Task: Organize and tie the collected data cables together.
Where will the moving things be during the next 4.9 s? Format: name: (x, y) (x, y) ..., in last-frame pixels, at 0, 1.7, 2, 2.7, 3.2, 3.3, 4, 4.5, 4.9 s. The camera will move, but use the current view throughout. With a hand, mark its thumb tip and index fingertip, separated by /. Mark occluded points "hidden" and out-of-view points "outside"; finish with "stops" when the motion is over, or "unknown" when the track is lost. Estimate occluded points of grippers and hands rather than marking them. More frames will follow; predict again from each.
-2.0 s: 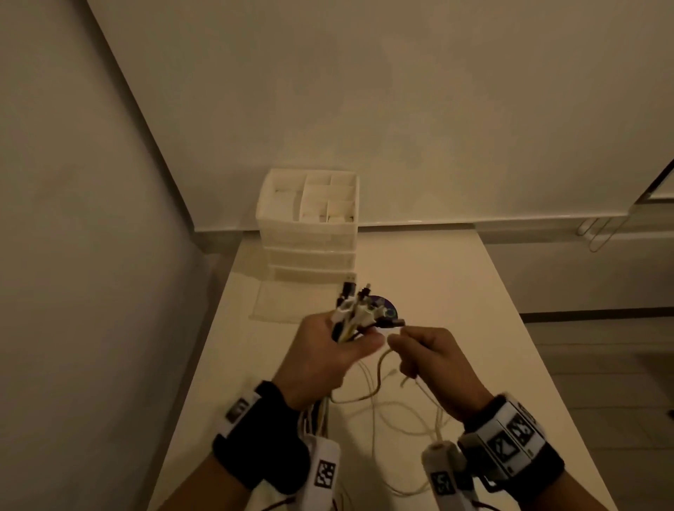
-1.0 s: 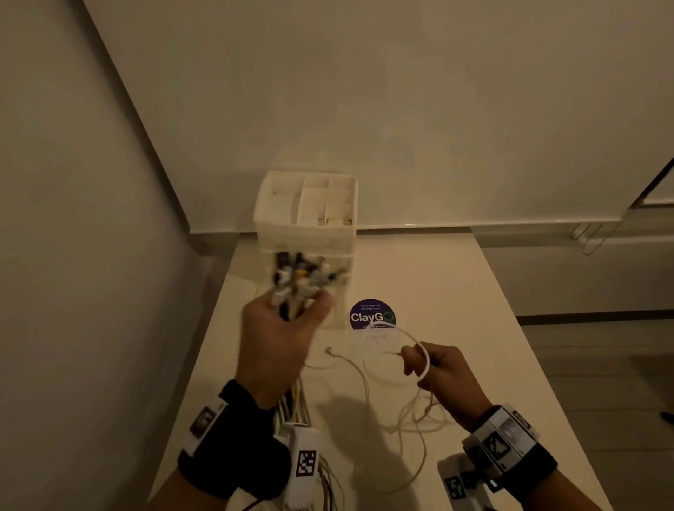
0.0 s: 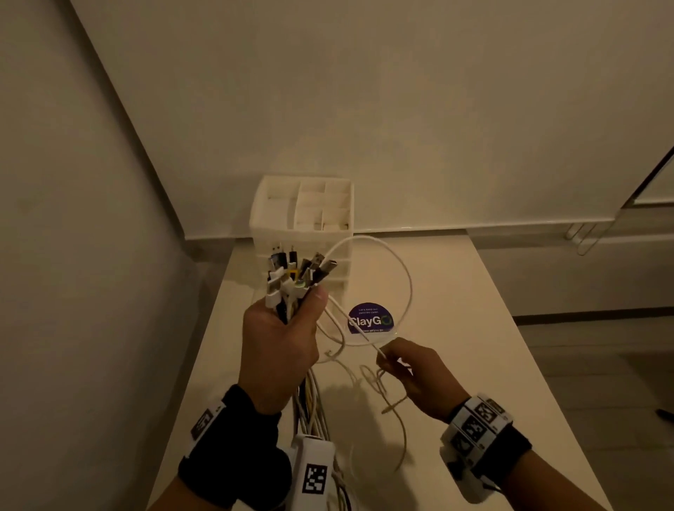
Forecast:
bundle of mixed data cables: (295, 337) (253, 409) (281, 443) (285, 467) (280, 447) (285, 441) (281, 415) (322, 386) (310, 401)
white data cable: (379, 350) (355, 503) outside hidden hidden hidden hidden hidden hidden
white data cable: (379, 421) (379, 421) (379, 421) (379, 421) (379, 421) (379, 421) (378, 395) (361, 378) (286, 416)
left hand: (320, 294)/(306, 335) (276, 306)/(267, 340) (322, 345)/(298, 379) (288, 382)/(273, 410) (267, 341)/(291, 347) (275, 344)/(295, 355) (264, 332)/(285, 342) (313, 308)/(345, 326) (294, 315)/(318, 328)

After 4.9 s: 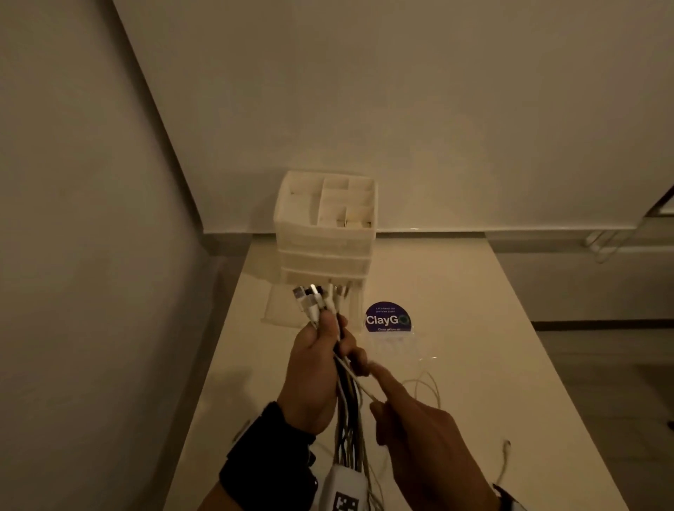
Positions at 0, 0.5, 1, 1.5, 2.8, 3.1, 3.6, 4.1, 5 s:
bundle of mixed data cables: (345, 395) (321, 395) (328, 386) (370, 372) (395, 398) (345, 401) (317, 421) (331, 454) (307, 371)
white data cable: (405, 400) (448, 455) (611, 461) (601, 474) (602, 492) (587, 463) outside outside hidden
left hand: (331, 309)/(353, 323) (376, 355)/(358, 354) (362, 331)/(358, 354) (404, 353)/(400, 350) (434, 388)/(437, 400) (375, 350)/(369, 372) (340, 339)/(343, 349) (355, 343)/(338, 375) (302, 211)/(285, 272)
right hand: (365, 407)/(365, 354) (429, 401)/(479, 435) (452, 380)/(450, 417) (433, 387)/(470, 414) (445, 380)/(462, 410) (466, 420)/(469, 456) unknown

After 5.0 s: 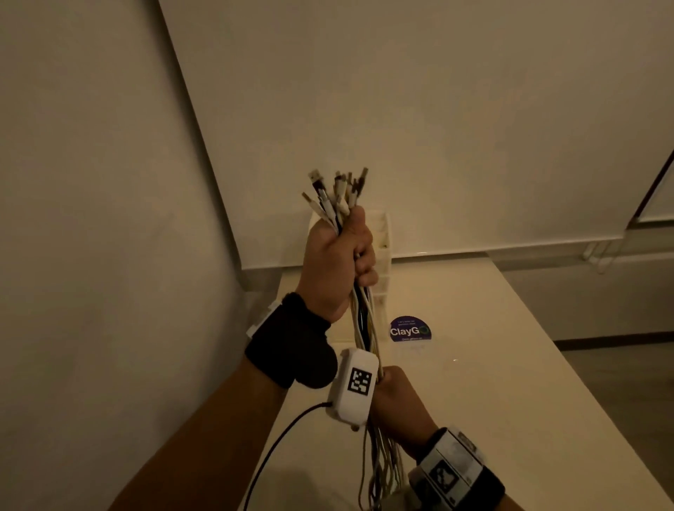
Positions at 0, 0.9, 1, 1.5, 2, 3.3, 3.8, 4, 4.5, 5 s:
bundle of mixed data cables: (362, 316) (352, 313) (348, 312) (329, 339) (326, 356) (424, 365) (435, 355) (439, 351) (449, 342) (425, 251)
left hand: (358, 209)/(352, 241) (339, 192)/(325, 226) (328, 190)/(312, 219) (290, 212)/(279, 233) (273, 250)/(258, 270) (439, 317)/(446, 313) unknown
right hand: (347, 383)/(352, 414) (364, 387)/(401, 418) (370, 381)/(404, 411) (390, 402)/(414, 428) (414, 407)/(427, 414) (437, 326)/(446, 323) unknown

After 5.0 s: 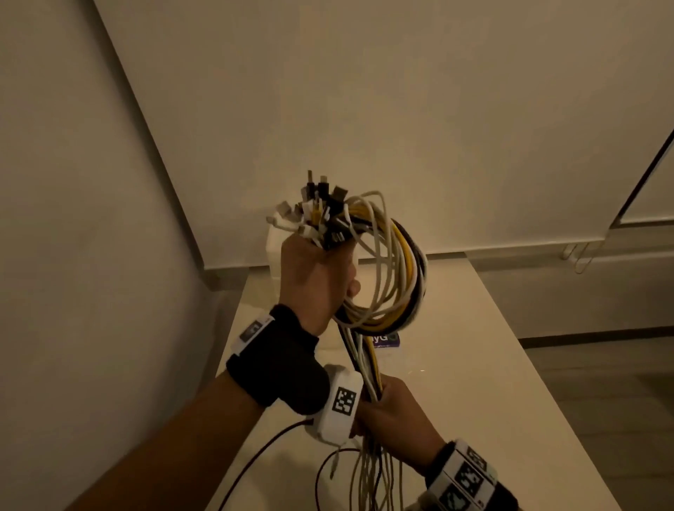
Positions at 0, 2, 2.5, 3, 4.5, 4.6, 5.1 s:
bundle of mixed data cables: (369, 274) hidden (376, 408) (379, 393) (353, 363) (354, 365) (356, 381)

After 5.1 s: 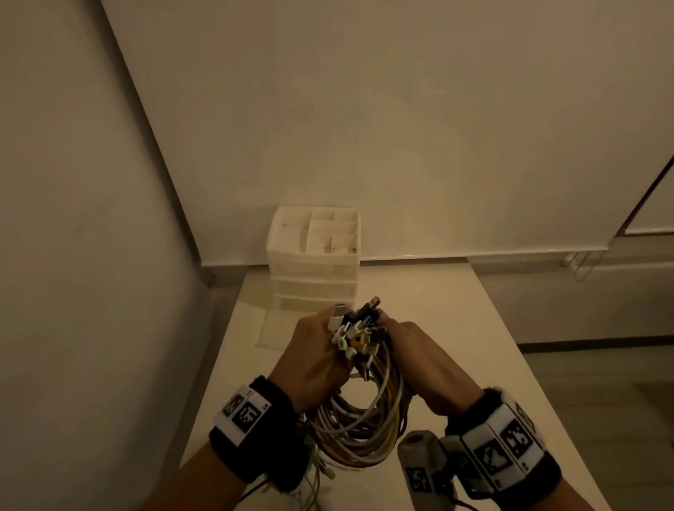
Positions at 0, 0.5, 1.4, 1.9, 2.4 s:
bundle of mixed data cables: (360, 392) (314, 314) (303, 338) (275, 320) (285, 340)
left hand: (364, 335)/(368, 335) (274, 284)/(303, 282) (274, 317)/(273, 313) (257, 293)/(253, 286) (269, 331)/(267, 320)
right hand: (371, 312)/(357, 343) (342, 394)/(338, 324) (381, 417)/(363, 384) outside/(337, 491) (359, 351)/(322, 361)

